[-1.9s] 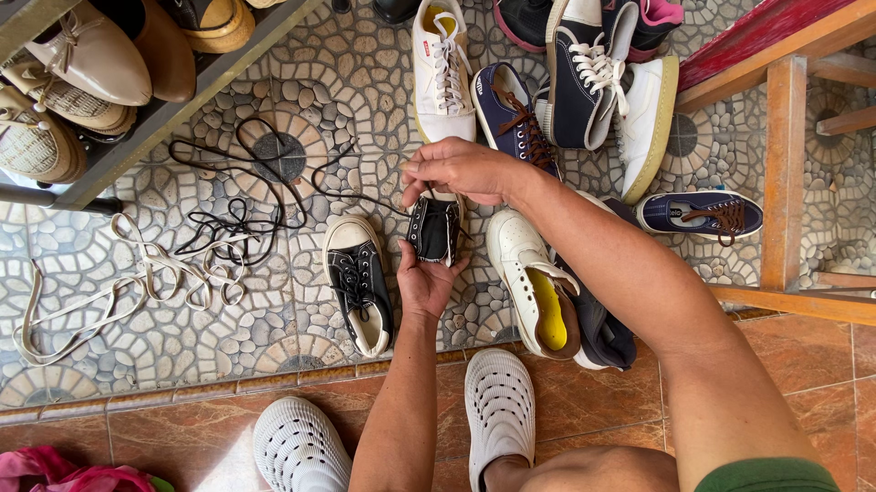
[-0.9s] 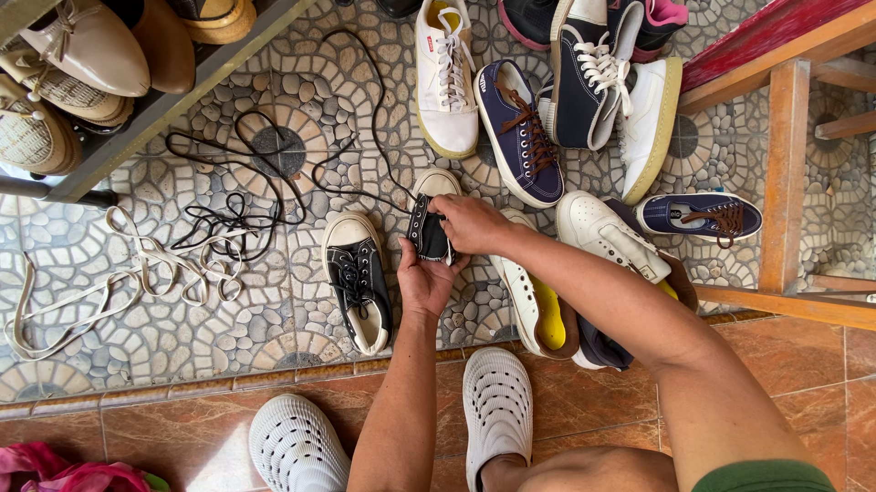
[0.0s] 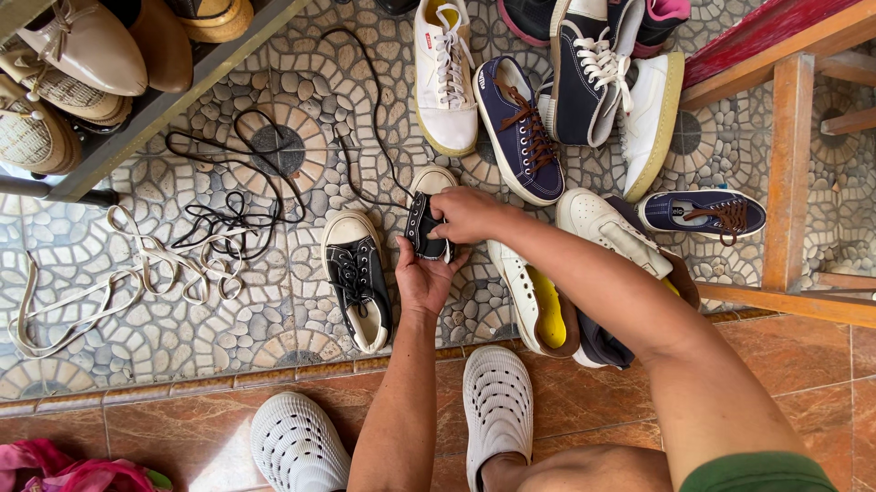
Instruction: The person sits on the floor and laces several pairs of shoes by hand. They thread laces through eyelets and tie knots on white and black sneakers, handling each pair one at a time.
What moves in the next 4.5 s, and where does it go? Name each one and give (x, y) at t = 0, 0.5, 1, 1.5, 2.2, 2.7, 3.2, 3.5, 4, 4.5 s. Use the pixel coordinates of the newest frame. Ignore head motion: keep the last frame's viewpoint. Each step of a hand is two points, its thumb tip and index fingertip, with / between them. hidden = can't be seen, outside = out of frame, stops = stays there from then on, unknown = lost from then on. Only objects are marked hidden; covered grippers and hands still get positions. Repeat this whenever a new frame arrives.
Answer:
black shoelace: (381, 148) (386, 145) (387, 144) (388, 145) (430, 163) (508, 111) (494, 94) (485, 83) outside (186, 288)
left hand: (397, 236)/(426, 220) (399, 236)/(428, 219) (395, 236)/(427, 219) (396, 236)/(426, 220) (400, 235)/(430, 220) (400, 236)/(431, 221) (400, 236)/(431, 221) (414, 235)/(438, 217) (444, 237)/(458, 233) (483, 243)/(491, 246)
right hand: (432, 233)/(444, 220) (513, 216)/(509, 206) (458, 227)/(468, 230) (450, 203)/(453, 195) (437, 148)/(440, 157) (622, 3)/(596, 11) unknown

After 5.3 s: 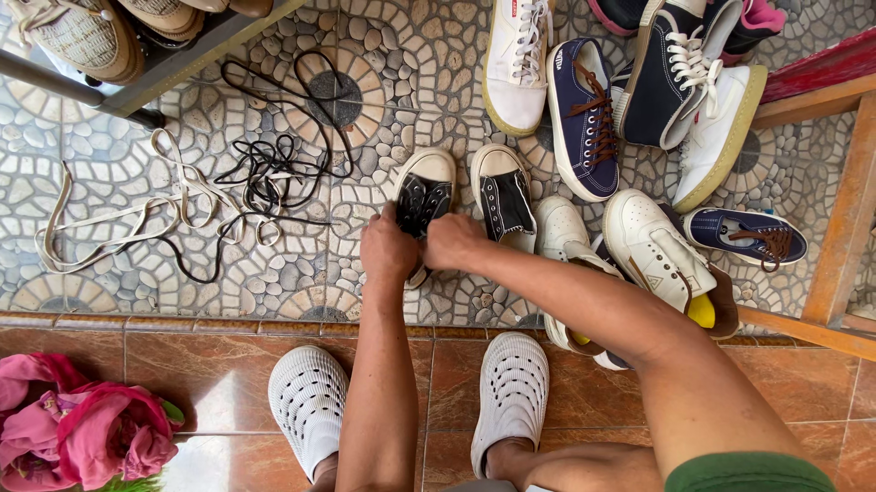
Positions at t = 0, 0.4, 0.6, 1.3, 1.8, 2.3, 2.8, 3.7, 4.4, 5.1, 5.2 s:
black canvas sneaker with white toe cap: (420, 208) (432, 196) (434, 193) (440, 195) (435, 202) (438, 203) (438, 195) (449, 189) stops
black shoelace: (423, 204) (435, 193) (438, 192) (441, 195) (438, 206) (433, 212) (441, 201) (453, 190) (462, 185) (471, 176) (464, 179)
left hand: (403, 237)/(388, 207) (426, 221)/(422, 233) (439, 224)/(443, 237) (394, 210)/(435, 203) (374, 223)/(433, 212) (377, 223)/(436, 209) (378, 223)/(441, 212) (391, 214)/(454, 200) (386, 212)/(449, 196) (388, 216)/(440, 207) (388, 216)/(449, 205)
right hand: (430, 254)/(445, 251) (446, 220)/(447, 233) (449, 215)/(446, 229) (454, 236)/(456, 242) (428, 184)/(443, 194) (415, 204)/(435, 197) (438, 230)/(447, 213) (451, 222)/(453, 204) (479, 177)/(471, 182) (502, 146)/(507, 144) (466, 194)/(480, 193)

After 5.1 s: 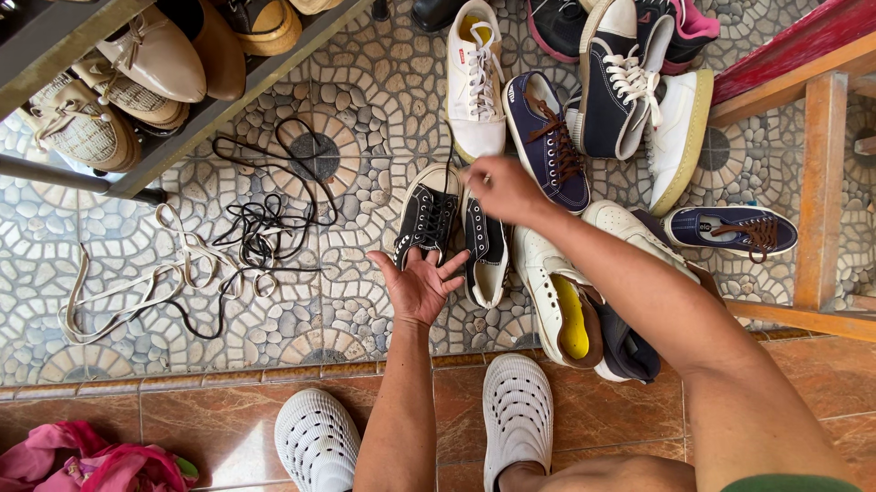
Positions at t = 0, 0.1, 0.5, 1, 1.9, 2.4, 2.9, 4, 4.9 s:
black shoelace: (442, 208) (438, 211) (437, 210) (433, 206) (409, 234) (439, 216) (431, 220) (422, 206) (417, 224)
left hand: (368, 255)/(421, 240) (369, 255)/(429, 237) (370, 254)/(437, 229) (370, 253)/(436, 228) (370, 247)/(433, 238) (370, 250)/(430, 226) (374, 250)/(437, 230) (371, 253)/(429, 232) (371, 251)/(430, 235)
right hand: (464, 178)/(470, 175) (439, 226)/(453, 223) (431, 237)/(440, 236) (424, 158)/(410, 149) (429, 250)/(432, 236) (510, 162)/(517, 164) (437, 239)/(445, 235) (407, 151)/(388, 162) (439, 242)/(444, 245)

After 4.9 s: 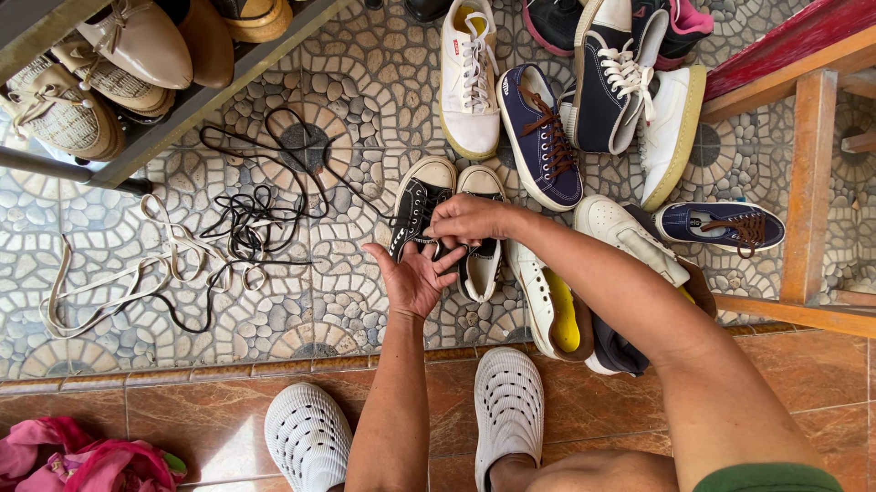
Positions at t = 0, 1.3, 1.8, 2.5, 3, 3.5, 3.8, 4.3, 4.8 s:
black shoelace: (411, 219) (397, 219) (396, 215) (394, 214) (382, 205) (386, 206) (395, 212) (421, 223) (431, 209)
left hand: (364, 246)/(423, 230) (395, 225)/(440, 220) (398, 226)/(449, 222) (401, 228)/(446, 217) (392, 229)/(441, 218) (383, 228)/(439, 217) (414, 227)/(444, 227) (408, 227)/(429, 226) (405, 228)/(428, 224)
right hand: (432, 237)/(438, 240) (433, 218)/(438, 218) (435, 223)/(440, 224) (403, 179)/(396, 163) (419, 196)/(414, 186) (445, 233)/(446, 229) (444, 233)/(447, 235) (482, 238)/(470, 241) (545, 136)/(544, 127)

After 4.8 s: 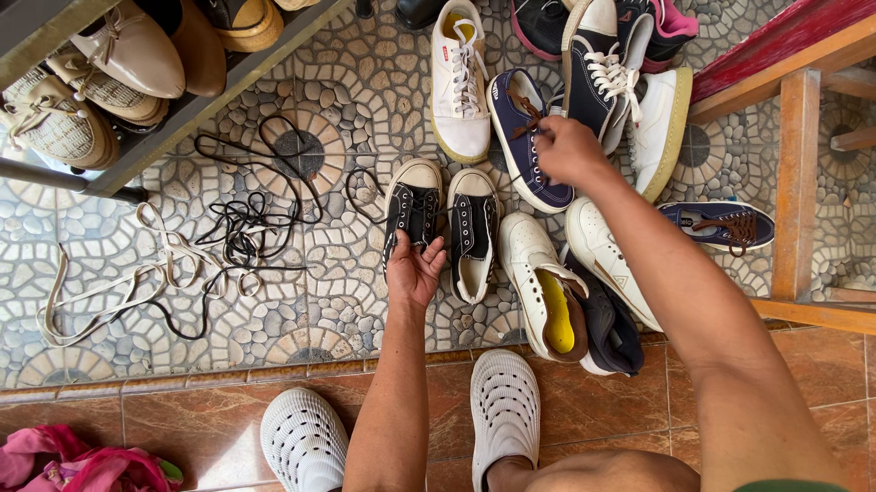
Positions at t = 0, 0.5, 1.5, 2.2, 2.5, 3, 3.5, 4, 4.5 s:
black shoelace: (422, 212) (384, 216) (386, 216) (408, 198) (409, 191) (374, 173) (381, 176) (396, 194) (402, 197)
left hand: (397, 231)/(420, 227) (391, 223)/(425, 216) stops
right hand: (533, 138)/(531, 130) (417, 214)/(427, 211) (418, 215)/(424, 215) (415, 169)/(408, 171) (398, 161)/(392, 140) (429, 216)/(423, 205) (427, 224)/(437, 218) (464, 187)/(462, 211) (506, 138)/(524, 163)

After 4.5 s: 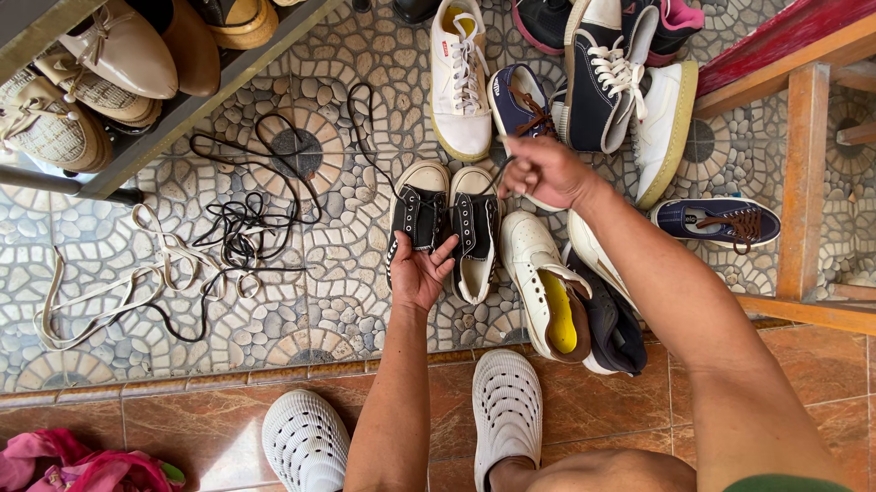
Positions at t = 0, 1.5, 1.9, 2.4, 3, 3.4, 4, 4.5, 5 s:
black shoelace: (404, 200) (387, 182) (389, 183) (374, 152) (380, 170) (458, 188) (466, 192) (479, 191) (370, 157)
right hand: (509, 139)/(528, 165) (410, 185)/(426, 205) (416, 155)/(417, 178) (417, 186)/(405, 174) (433, 222)/(440, 219) (570, 137)/(573, 152) (503, 178)/(492, 166) (495, 198)/(508, 197) (393, 168)/(404, 180)

